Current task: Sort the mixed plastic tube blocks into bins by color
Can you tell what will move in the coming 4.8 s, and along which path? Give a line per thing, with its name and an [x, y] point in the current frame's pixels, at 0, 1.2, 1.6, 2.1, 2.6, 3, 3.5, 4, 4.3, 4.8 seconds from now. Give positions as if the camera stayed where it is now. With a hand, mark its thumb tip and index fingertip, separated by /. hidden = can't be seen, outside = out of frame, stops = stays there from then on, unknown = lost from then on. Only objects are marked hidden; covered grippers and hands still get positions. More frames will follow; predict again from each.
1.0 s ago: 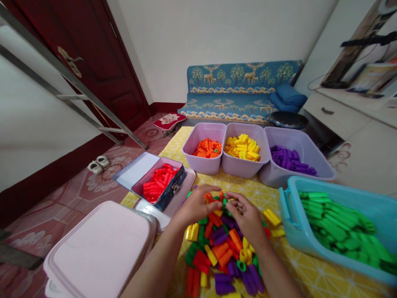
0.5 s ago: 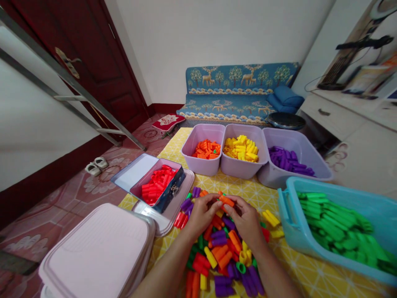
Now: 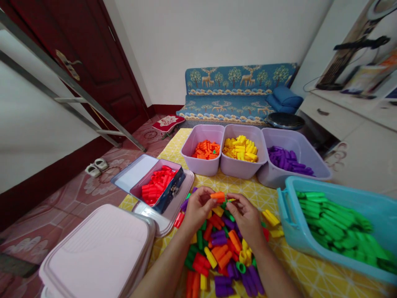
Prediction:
left hand: [219, 199]/[214, 196] [216, 222]/[216, 196] [222, 273]/[227, 214] [227, 209]/[232, 192] [225, 200]/[224, 188] [225, 199]/[223, 193] [223, 199]/[224, 194] [226, 199]/[228, 193] [219, 233]/[221, 206] [210, 279]/[211, 239]
right hand: [228, 202]/[226, 197] [239, 205]/[237, 197] [233, 230]/[229, 200] [230, 207]/[227, 194] [229, 205]/[227, 195] [249, 194]/[249, 190] [333, 210]/[306, 183] [228, 202]/[229, 188] [250, 244]/[253, 213] [247, 295]/[258, 247]

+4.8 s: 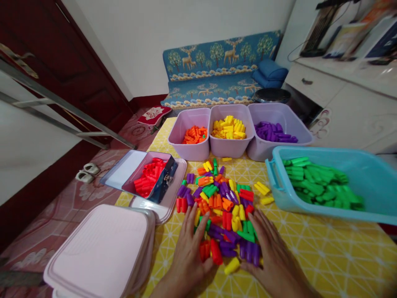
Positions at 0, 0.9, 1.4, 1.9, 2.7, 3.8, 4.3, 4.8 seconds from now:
pile of mixed-color tube blocks: [221, 217] [219, 199] [218, 198] [218, 198] [218, 200] stops
yellow tube block: hidden hidden hidden hidden hidden [230, 184] [226, 179] [237, 133]
left hand: [212, 250]/[208, 216] [219, 192]/[222, 174] [215, 188]/[218, 173] [207, 182]/[212, 170] [217, 189]/[219, 177] [217, 188]/[219, 185] [205, 180]/[207, 171] [206, 186]/[205, 172]
right hand: [246, 255]/[251, 215] [234, 182]/[232, 169] [227, 192]/[218, 178] [228, 189]/[220, 181] [228, 185]/[226, 179] [231, 185]/[227, 178] [229, 178]/[227, 173] [232, 147]/[235, 136]

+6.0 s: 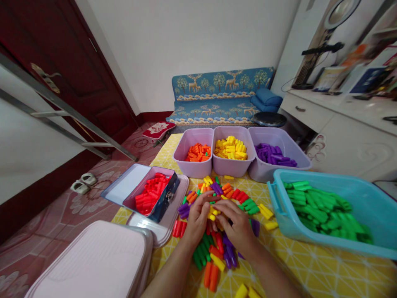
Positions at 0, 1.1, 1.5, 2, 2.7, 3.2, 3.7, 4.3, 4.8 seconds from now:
bunch of yellow tube blocks: [214, 213] [238, 161] hidden hidden hidden hidden hidden hidden hidden
bunch of purple tube blocks: hidden hidden hidden [238, 197] [236, 198] [232, 200] [228, 200] [269, 161] hidden
left hand: [209, 202]/[214, 194] [214, 207]/[211, 204] [210, 209]/[213, 207] [216, 204]/[216, 197] [218, 193]/[222, 187] [215, 197]/[216, 191] [221, 202]/[222, 194] [216, 198]/[214, 189] [217, 199]/[215, 188]
right hand: [220, 214]/[211, 208] [245, 177]/[245, 168] [224, 206]/[222, 200] [234, 198]/[234, 193] [233, 200]/[234, 190] [235, 201]/[232, 190] [229, 201]/[229, 192] [267, 171]/[273, 163] [226, 198]/[225, 189]

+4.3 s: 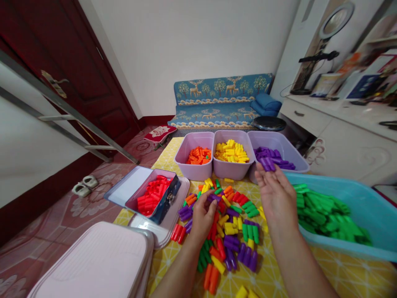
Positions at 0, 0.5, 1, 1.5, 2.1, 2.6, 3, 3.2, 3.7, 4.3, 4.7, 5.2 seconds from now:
purple tube block: [213, 198] [214, 199] [223, 200] [225, 207] hidden hidden hidden hidden hidden hidden hidden hidden
left hand: [216, 201]/[214, 191] [217, 201]/[215, 190] [216, 202]/[219, 195] [213, 206]/[212, 192] [210, 200]/[211, 202] [211, 203]/[213, 199] [209, 203]/[210, 192] [209, 202]/[212, 194] [217, 206]/[221, 205] [211, 214]/[218, 200] [217, 208]/[217, 199] [211, 200]/[211, 193]
right hand: [265, 173]/[271, 166] [226, 200]/[225, 192] [225, 203]/[224, 199] [227, 209]/[221, 204] [222, 191]/[214, 183] [213, 195]/[207, 183] [217, 199]/[210, 192] [222, 206]/[214, 196] [228, 214]/[220, 202] [226, 209]/[225, 195] [230, 203]/[230, 198] [232, 203]/[231, 199]

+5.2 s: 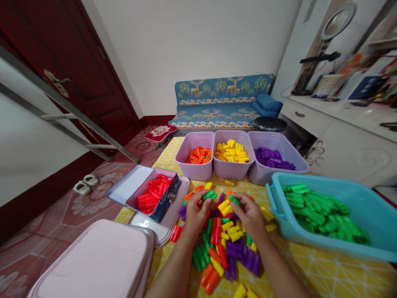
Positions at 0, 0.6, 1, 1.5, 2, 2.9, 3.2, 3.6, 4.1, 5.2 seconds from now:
bunch of green tube blocks: [234, 200] [224, 203] [318, 197] hidden hidden hidden hidden hidden hidden hidden
green tube block: [210, 195] [219, 201] hidden hidden hidden hidden hidden hidden hidden hidden
bunch of orange tube blocks: hidden hidden hidden hidden hidden [210, 203] [218, 203] [225, 196] [207, 149] hidden
left hand: [211, 199]/[211, 192] [217, 203]/[218, 199] [213, 199]/[216, 200] [211, 199]/[216, 200] [217, 231]/[216, 214] [206, 206]/[214, 199] [215, 210]/[221, 207] [206, 201]/[210, 198] [206, 201]/[212, 200] [215, 216]/[222, 208]
right hand: [231, 202]/[230, 198] [223, 205]/[222, 200] [341, 194]/[315, 183] [268, 186]/[252, 181] [232, 206]/[228, 204] [225, 212]/[221, 203] [220, 208]/[218, 197] [229, 199]/[228, 191] [223, 175]/[223, 162] [235, 208]/[227, 192]

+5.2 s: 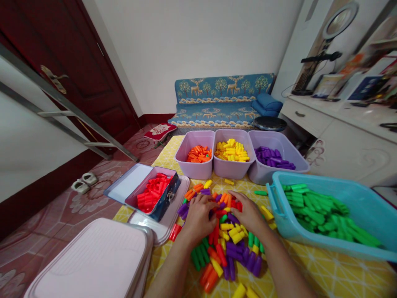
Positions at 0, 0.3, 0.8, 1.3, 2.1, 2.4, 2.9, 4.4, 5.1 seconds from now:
bunch of red tube blocks: hidden [221, 213] [217, 207] [221, 201] [212, 200] [210, 199] [195, 189] hidden hidden
left hand: [215, 215]/[222, 208] [218, 218]/[222, 210] [219, 210]/[220, 206] [221, 201]/[219, 194] [216, 203]/[218, 194] [215, 198]/[217, 208] [199, 191]/[198, 180] [214, 194]/[218, 199] [215, 196]/[219, 199]
right hand: [234, 208]/[227, 191] [232, 212]/[220, 193] [232, 207]/[225, 197] [227, 198]/[224, 193] [233, 194]/[228, 196] [227, 199]/[223, 198] [229, 198]/[229, 199] [233, 196]/[228, 193] [231, 199]/[230, 191]

